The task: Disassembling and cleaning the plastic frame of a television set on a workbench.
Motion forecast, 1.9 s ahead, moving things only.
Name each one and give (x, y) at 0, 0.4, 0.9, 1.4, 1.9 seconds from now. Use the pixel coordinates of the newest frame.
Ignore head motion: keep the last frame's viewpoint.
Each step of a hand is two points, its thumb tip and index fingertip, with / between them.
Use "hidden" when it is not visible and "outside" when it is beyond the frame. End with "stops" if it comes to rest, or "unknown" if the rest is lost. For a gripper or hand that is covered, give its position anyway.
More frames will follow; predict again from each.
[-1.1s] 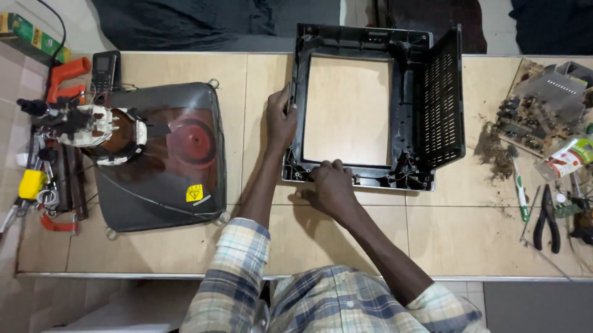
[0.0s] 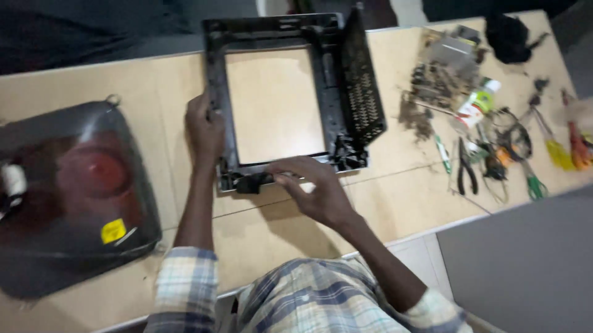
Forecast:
thin metal tool: (474, 203) (470, 197) (406, 196) (282, 195) (258, 198)
small black cloth: (250, 183) (250, 183) (250, 183) (260, 201) (262, 192)
left hand: (216, 114)/(211, 89) (217, 114)/(204, 92) (225, 143)/(192, 123) (262, 219)/(256, 180) (266, 211)/(253, 190)
right hand: (276, 178)/(270, 169) (465, 199)/(469, 192) (464, 204)/(459, 189) (280, 194)/(283, 194) (273, 188)/(276, 191)

